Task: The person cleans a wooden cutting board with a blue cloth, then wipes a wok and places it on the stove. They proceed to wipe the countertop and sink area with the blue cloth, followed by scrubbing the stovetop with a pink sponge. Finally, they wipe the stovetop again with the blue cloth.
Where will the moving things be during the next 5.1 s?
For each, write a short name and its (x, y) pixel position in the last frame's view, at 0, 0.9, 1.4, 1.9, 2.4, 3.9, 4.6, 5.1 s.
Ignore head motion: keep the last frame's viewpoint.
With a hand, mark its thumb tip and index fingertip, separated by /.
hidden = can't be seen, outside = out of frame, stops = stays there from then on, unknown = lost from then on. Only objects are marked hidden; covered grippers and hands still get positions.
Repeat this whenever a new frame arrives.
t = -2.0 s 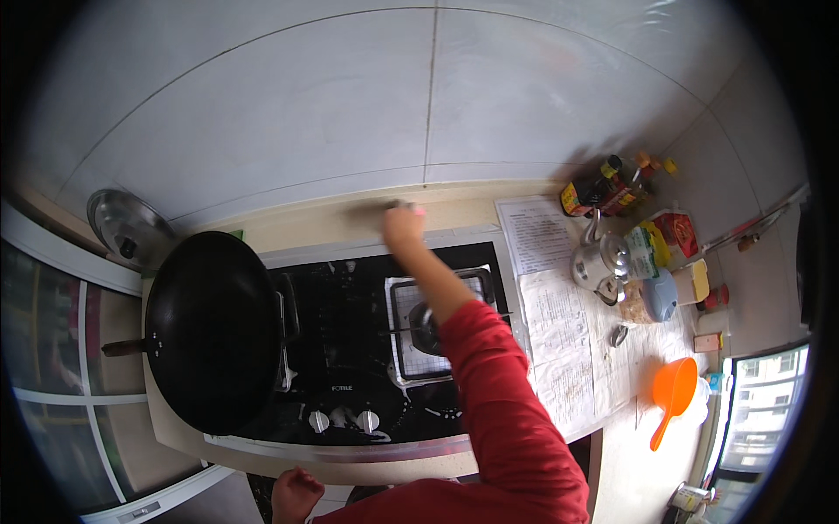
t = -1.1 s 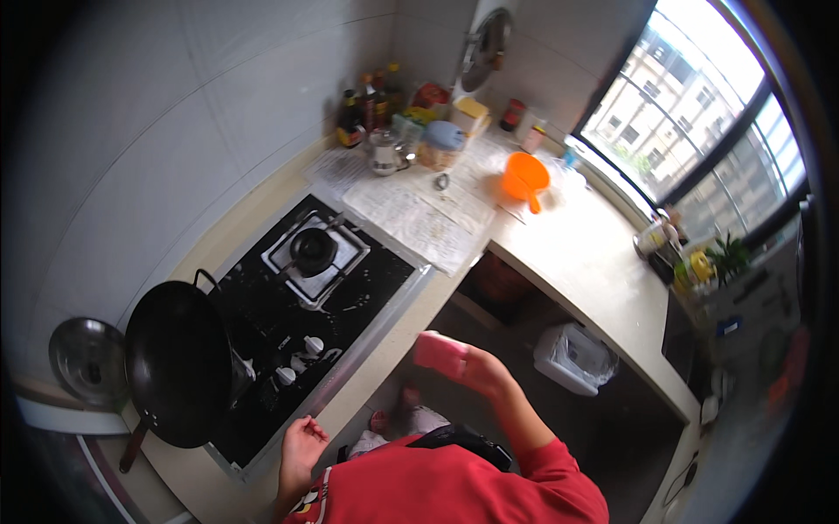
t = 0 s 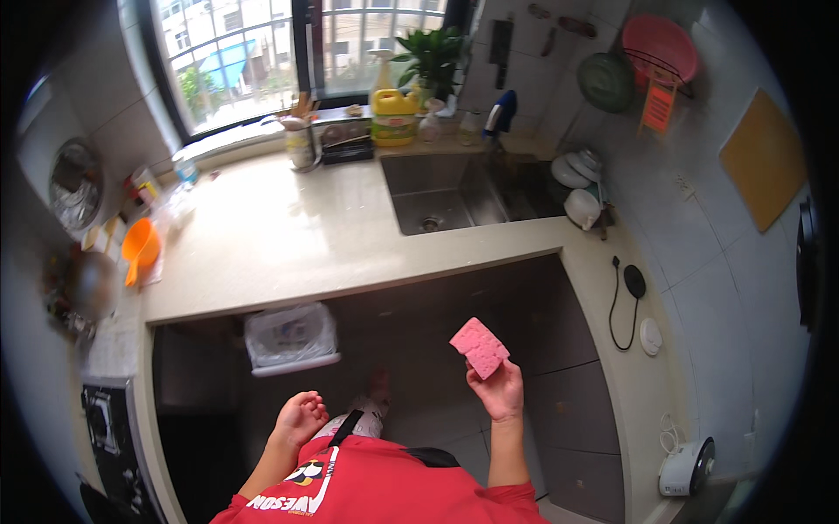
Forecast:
pink sponge: (480, 347) (506, 216) (509, 220) (509, 220) (509, 220) hidden hidden hidden
blue cloth: (502, 111) (502, 111) (502, 111) (501, 110) (467, 166) (173, 481) (108, 453) (101, 431)
left hand: (312, 393)/(315, 395) (422, 263)/(421, 263) (432, 262)/(432, 262) (431, 270)/(433, 271) (387, 280)/(377, 280) (157, 499)/(158, 488) (116, 486)/(118, 483) (130, 475)/(126, 474)
right hand: (506, 361)/(493, 342) (508, 224)/(506, 216) (509, 216)/(509, 209) (505, 102)/(504, 109) (447, 145)/(445, 151) (167, 446)/(164, 443) (114, 410)/(110, 406) (106, 394)/(102, 397)

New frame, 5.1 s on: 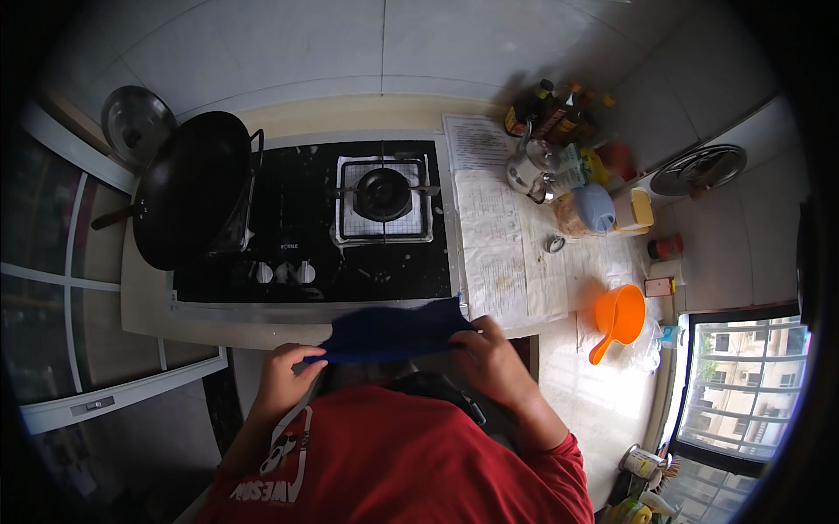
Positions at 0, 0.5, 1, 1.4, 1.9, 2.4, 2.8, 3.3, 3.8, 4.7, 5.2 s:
blue cloth: (393, 331) (391, 299) (400, 295) (426, 300) (434, 283) (437, 278) (448, 263) (452, 225) (456, 229) (407, 163) (373, 162)
left hand: (324, 363)/(320, 348) (341, 300)/(339, 284) (325, 332)/(327, 323) (335, 338)/(337, 327) (336, 336)/(337, 326) (339, 326)/(340, 317) (357, 271)/(361, 264) (360, 280)/(362, 276) (354, 290)/(356, 285) (312, 289)/(317, 283) (297, 294)/(302, 288)
right hand: (463, 350)/(456, 335) (422, 279)/(439, 255) (389, 265)/(412, 250) (420, 280)/(422, 258) (444, 246)/(444, 226) (446, 234)/(444, 217) (452, 216)/(447, 203) (448, 199)/(445, 176) (447, 195)/(438, 188) (410, 156)/(400, 149) (363, 157)/(354, 153)

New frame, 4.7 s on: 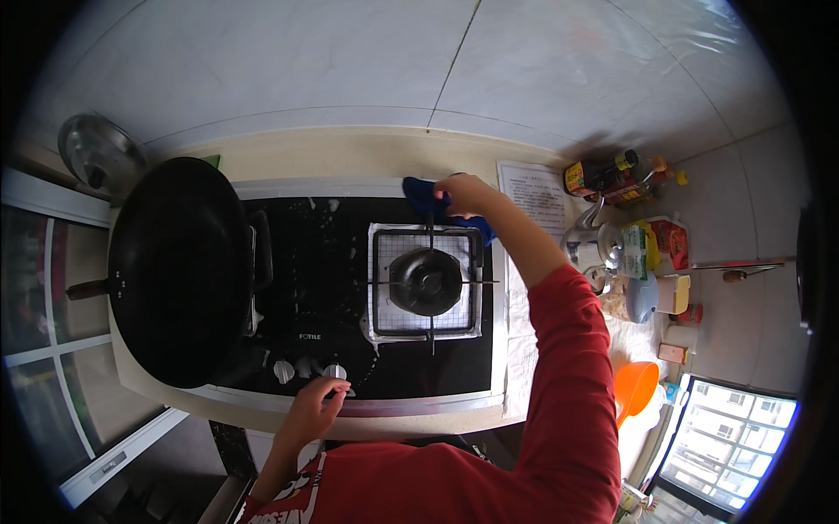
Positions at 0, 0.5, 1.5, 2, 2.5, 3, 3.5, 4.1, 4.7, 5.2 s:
blue cloth: (439, 204) (397, 202) (291, 211) (406, 186) (447, 182) (390, 174) (429, 178) (441, 180) (447, 172) (323, 170)
left hand: (344, 394)/(347, 386) (326, 399)/(330, 390) (311, 394)/(316, 389) (317, 391)/(322, 384) (314, 393)/(318, 384) (313, 393)/(317, 386) (317, 394)/(320, 382) (317, 390)/(320, 377) (315, 392)/(319, 379) (287, 400)/(290, 393)
right hand: (454, 214)/(441, 200) (394, 208)/(382, 201) (291, 197)/(278, 184) (424, 175)/(426, 161) (463, 176)/(467, 169) (393, 172)/(388, 166) (443, 185)/(447, 174) (438, 188)/(442, 167) (427, 182)/(438, 165) (287, 175)/(298, 162)

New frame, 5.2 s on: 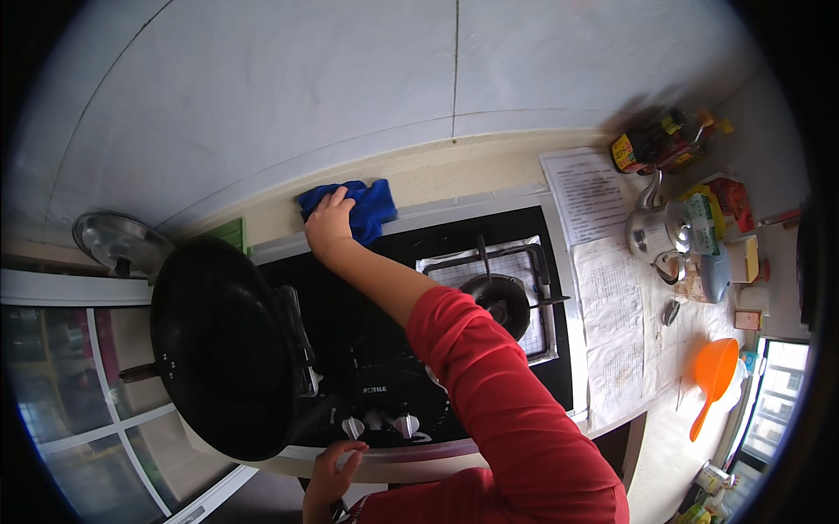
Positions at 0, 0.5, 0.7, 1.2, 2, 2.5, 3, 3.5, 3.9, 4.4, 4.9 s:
blue cloth: (354, 208) (289, 217) (289, 219) (331, 210) (359, 243) (410, 220) (407, 222) (372, 285) (358, 297) (358, 305) (363, 330)
left hand: (360, 454)/(363, 446) (349, 458)/(351, 450) (351, 460)/(353, 451) (361, 456)/(361, 447) (360, 462)/(362, 454) (364, 460)/(366, 452) (368, 467)/(369, 456) (373, 453)/(377, 446) (395, 296)/(394, 280) (396, 328)/(409, 315) (406, 350)/(415, 326)
right hand: (317, 223)/(325, 206) (262, 242)/(254, 232) (275, 252)/(266, 252) (324, 245)/(307, 242) (370, 244)/(350, 246) (404, 231)/(399, 214) (385, 235)/(399, 207) (353, 318)/(350, 285) (458, 468)/(446, 453) (506, 479)/(499, 464) (508, 489)/(501, 471)

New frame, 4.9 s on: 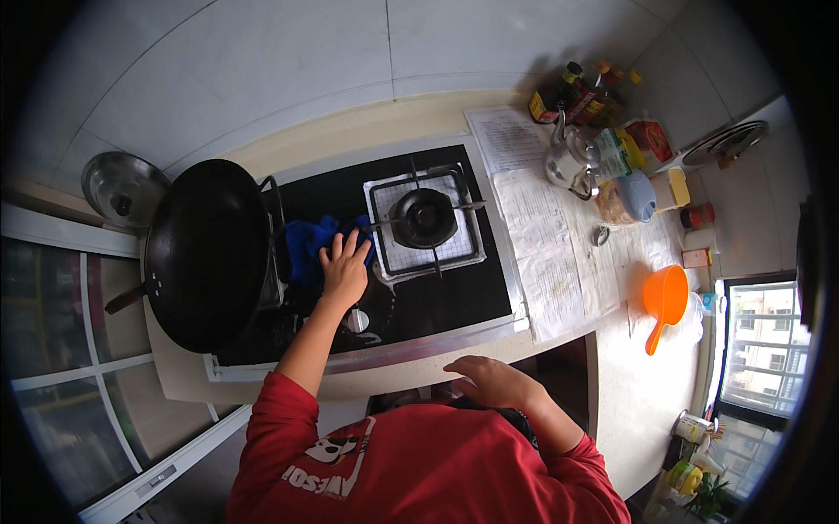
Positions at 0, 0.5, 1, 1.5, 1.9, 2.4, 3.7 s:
blue cloth: (324, 248) (333, 275) (355, 287) (360, 289) (411, 303) (402, 299) (391, 307)
left hand: (359, 266)/(367, 244) (371, 304)/(381, 289) (373, 296)/(373, 284) (384, 303)/(376, 283) (422, 335)/(432, 313) (428, 327)/(413, 288) (389, 327)/(388, 311)
right hand: (457, 385)/(449, 369) (449, 384)/(440, 368) (438, 369)/(428, 356) (447, 373)/(439, 360) (455, 370)/(448, 357) (435, 317)/(427, 313) (401, 342)/(396, 311)

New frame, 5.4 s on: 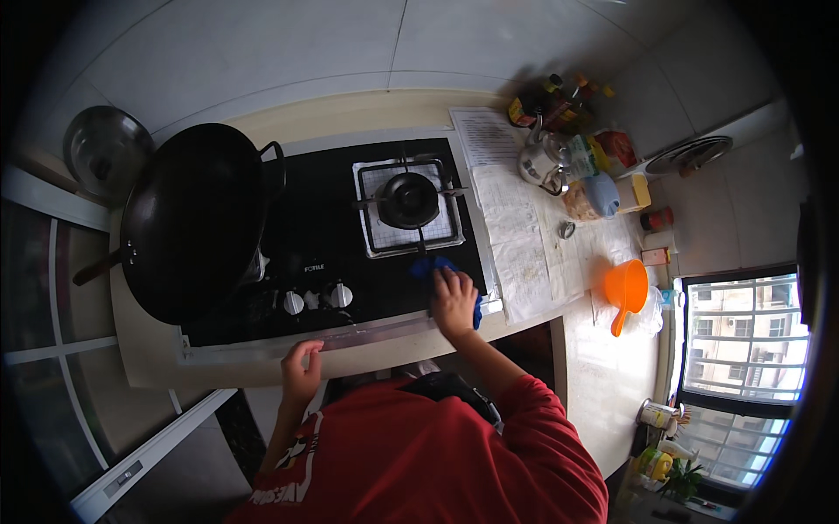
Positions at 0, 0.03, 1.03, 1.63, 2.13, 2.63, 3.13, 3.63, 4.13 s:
blue cloth: (443, 283) (437, 285) (412, 293) (307, 199) (293, 175) (307, 196) (308, 194) (325, 227) (324, 236)
left hand: (317, 350)/(320, 345) (316, 350)/(320, 345) (333, 355)/(336, 351) (315, 391)/(316, 387) (303, 414)/(304, 412) (315, 407)/(314, 400) (313, 412)/(312, 406) (326, 415)/(322, 406) (335, 406)/(332, 396)
right hand: (432, 296)/(429, 273) (424, 302)/(420, 279) (402, 303)/(393, 281) (309, 217)/(303, 196) (254, 187)/(245, 165) (268, 210)/(263, 207) (266, 198)/(257, 190) (290, 250)/(270, 237) (286, 267)/(267, 263)

